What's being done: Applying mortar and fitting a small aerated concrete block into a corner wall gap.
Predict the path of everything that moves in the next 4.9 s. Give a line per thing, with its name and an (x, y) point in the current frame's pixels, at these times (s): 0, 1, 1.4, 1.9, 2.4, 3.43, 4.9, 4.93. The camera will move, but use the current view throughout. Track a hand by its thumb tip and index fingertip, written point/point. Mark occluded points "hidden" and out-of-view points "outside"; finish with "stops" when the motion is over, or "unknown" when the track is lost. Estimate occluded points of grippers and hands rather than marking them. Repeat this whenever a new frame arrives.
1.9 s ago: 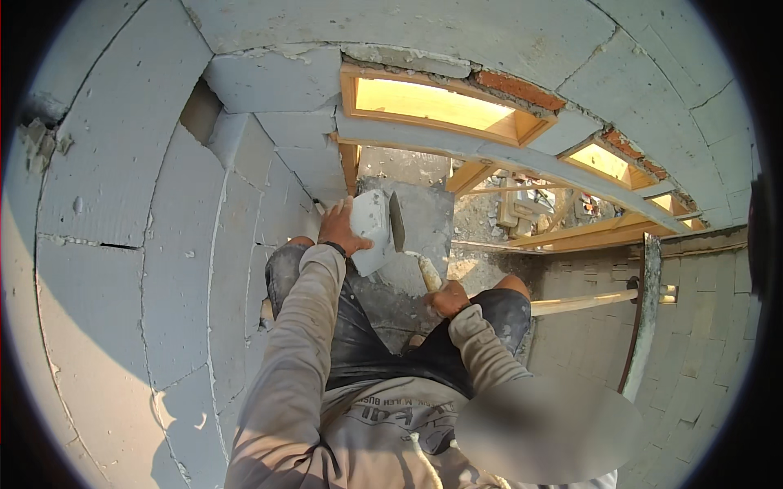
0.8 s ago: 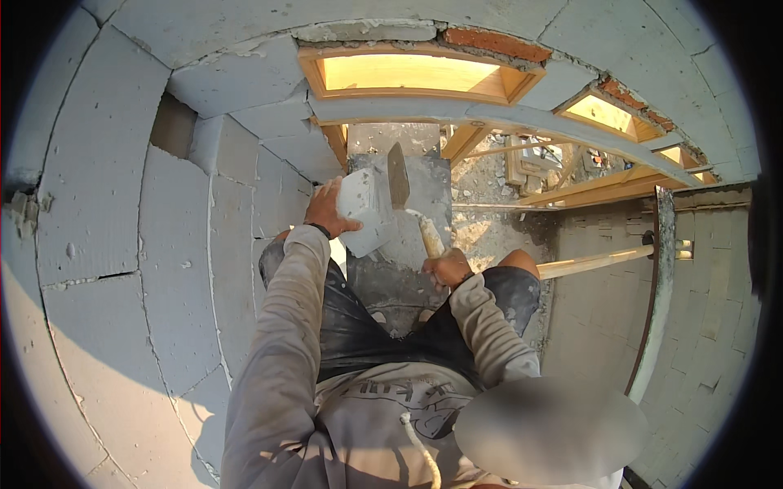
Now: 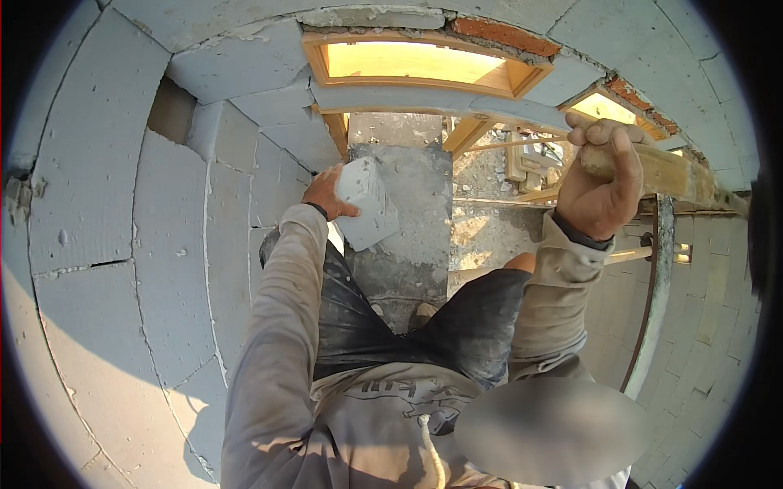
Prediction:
wooden-handled steel trowel: (697, 186) (417, 242) (576, 216) (632, 138) (537, 92) (470, 152) (450, 205) (444, 211)
left hand: (358, 214)/(340, 164) (358, 186)/(341, 164) (360, 180)/(342, 163) (361, 178)/(342, 167) (358, 177)/(343, 169) (359, 180)/(345, 168) (348, 193)/(337, 175) (349, 196)/(339, 176)
right hand: (566, 153)/(560, 153) (427, 264)/(433, 250) (445, 183)/(451, 179) (486, 139)/(486, 138) (471, 150)/(478, 152) (456, 202)/(465, 197) (442, 241)/(454, 229) (439, 247)/(452, 235)

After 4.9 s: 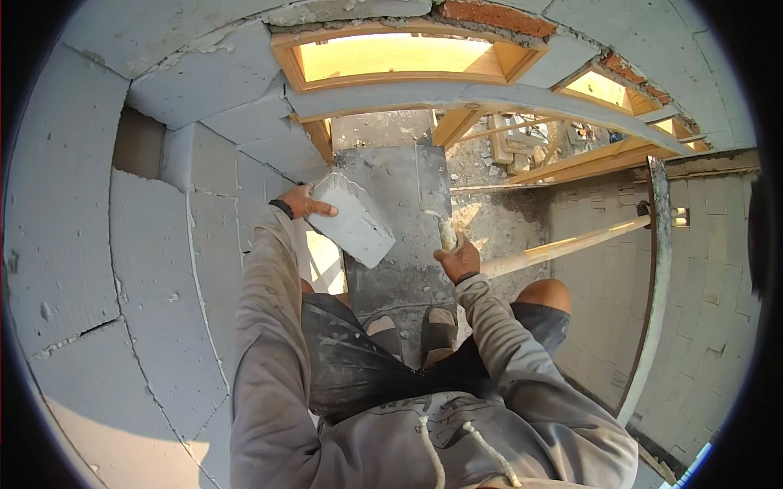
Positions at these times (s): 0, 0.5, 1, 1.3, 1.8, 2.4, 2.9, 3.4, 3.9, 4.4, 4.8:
small pale aerated concrete block: (351, 220) (370, 225) (474, 221) (499, 245) (521, 283) (512, 317) (503, 385) (507, 410) (522, 462) (541, 454) (543, 421)
wooden-handled steel trowel: (437, 211) (440, 199) (576, 345) (482, 455) outside (412, 485) (402, 488) outside outside (500, 480) (502, 480)
left hand: (336, 211)/(321, 190) (361, 239)/(344, 199) (458, 208)/(440, 199) (494, 228)/(478, 228) (522, 262)/(507, 258) (525, 303)/(506, 295) (518, 373)/(493, 361) (523, 400)/(502, 391) (530, 452)/(510, 448) (545, 450)/(524, 450) (547, 416)/(519, 410)
right hand: (438, 250)/(449, 235) (437, 232)/(445, 229) (554, 362)/(555, 363) (459, 460)/(458, 466) outside (399, 480)/(398, 481) outside outside outside (472, 479)/(478, 485) (469, 480)/(478, 483)

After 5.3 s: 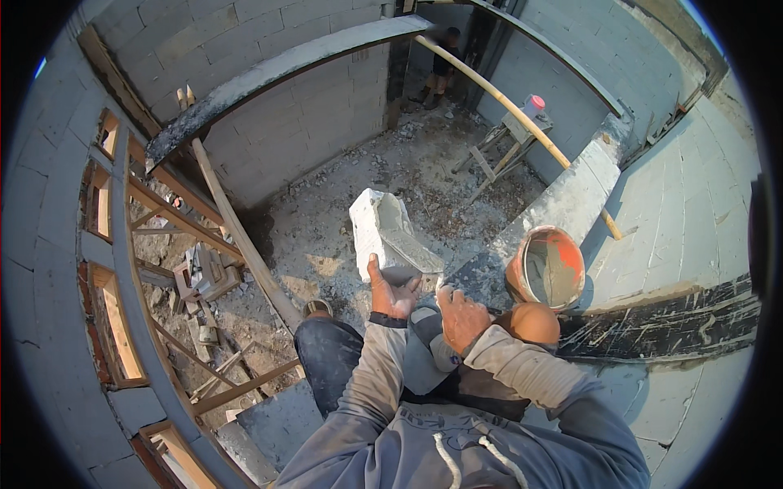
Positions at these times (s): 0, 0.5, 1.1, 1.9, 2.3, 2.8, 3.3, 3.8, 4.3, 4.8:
small pale aerated concrete block: (380, 235) (365, 248) (366, 256) (361, 263) (349, 270) (344, 296) (361, 292) (388, 266) (402, 247) (361, 245)
wooden-handled steel trowel: (431, 265) (470, 206) (445, 242) (440, 267) (488, 255) (553, 262) (544, 276) (572, 261) (483, 228) (498, 260)
left hand: (374, 257)/(397, 263) (346, 290)/(361, 270) (337, 299)/(348, 278) (335, 293)/(324, 278) (347, 293)/(310, 275) (325, 307)/(308, 296) (342, 304)/(327, 300) (347, 280)/(354, 275) (358, 272)/(371, 261) (336, 273)/(353, 273)
right hand: (446, 317)/(446, 295) (480, 266)/(485, 233) (472, 298)/(463, 272) (443, 319)/(451, 294) (492, 317)/(501, 293) (560, 275)/(564, 274) (541, 291)/(552, 279) (572, 293)/(569, 281) (492, 275)/(494, 252) (508, 311)/(515, 287)

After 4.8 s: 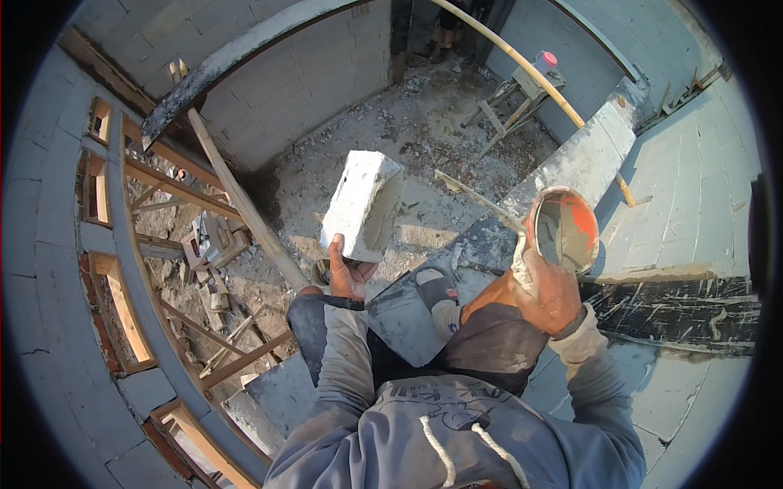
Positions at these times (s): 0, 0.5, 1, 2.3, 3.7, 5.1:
small pale aerated concrete block: (363, 205) (302, 235) (314, 286) (387, 266) (391, 283) (379, 277)
wooden-handled steel trowel: (511, 225) (584, 237) (558, 234) (564, 256) (431, 239) (565, 237)
left hand: (335, 237)/(355, 235) (286, 259)/(271, 259) (314, 298)/(271, 285) (385, 286)/(361, 243) (395, 272)/(359, 229) (384, 295)/(353, 249)
right hand: (521, 282)/(529, 257) (583, 256)/(585, 243) (567, 250)/(570, 240) (568, 272)/(567, 274) (466, 252)/(455, 245) (564, 250)/(570, 236)

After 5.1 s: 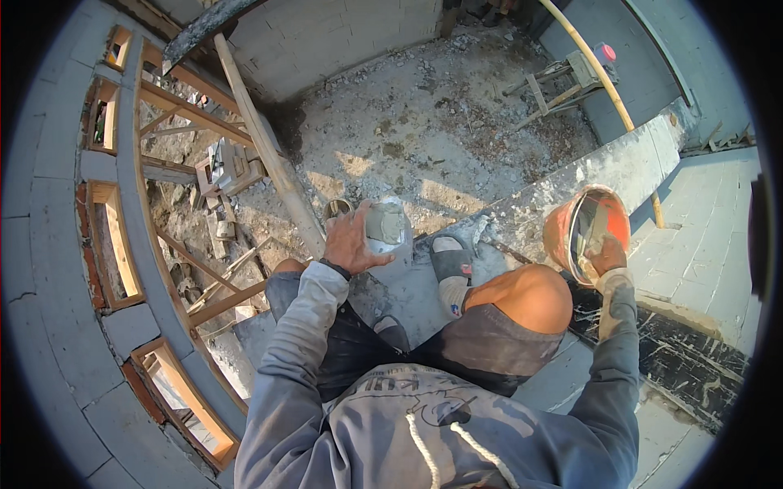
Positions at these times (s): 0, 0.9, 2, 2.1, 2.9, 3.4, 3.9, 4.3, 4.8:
small pale aerated concrete block: (388, 238) (264, 333) (263, 468) (265, 478) outside stops
left hand: (390, 260)/(365, 203) (265, 357)/(206, 315) (344, 482)/outside (355, 478)/outside (383, 478)/(381, 488) (385, 476)/(383, 485) (375, 475)/(372, 482) stops
right hand: (589, 252)/(598, 238) (292, 305)/(258, 304) (265, 459)/(258, 448) (275, 473)/(264, 461) outside/(286, 488) outside outside outside outside

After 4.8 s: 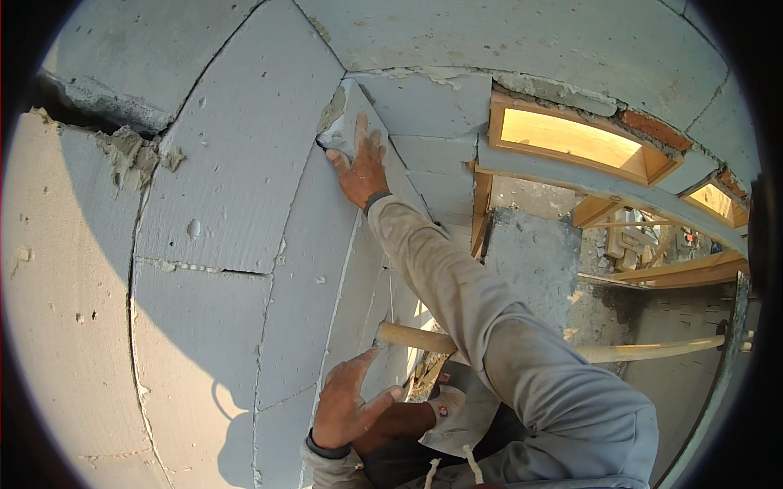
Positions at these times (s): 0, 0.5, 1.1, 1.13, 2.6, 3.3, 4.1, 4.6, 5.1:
small pale aerated concrete block: (352, 122) (352, 124) (304, 129) (325, 133) (370, 131) (358, 125) (361, 123) (372, 110) (356, 127)
claw hammer with brown handle: hidden hidden hidden hidden (637, 405) (468, 232) (425, 221) (429, 194) (448, 219)
left hand: (398, 394)/(372, 353) (403, 369)/(371, 330) (273, 144)/(243, 160) (289, 134)/(261, 157) (342, 140)/(327, 166) (348, 150)/(335, 175) (341, 154)/(328, 179) (295, 131)/(291, 176) (341, 152)/(320, 182)
right hand: (329, 155)/(366, 117) (325, 160)/(364, 120) (606, 380)/(606, 379) (595, 402)/(594, 403) (629, 405)/(629, 407) (455, 242)/(456, 226) (429, 233)/(440, 232) (408, 216)/(422, 204) (455, 204)/(439, 240)

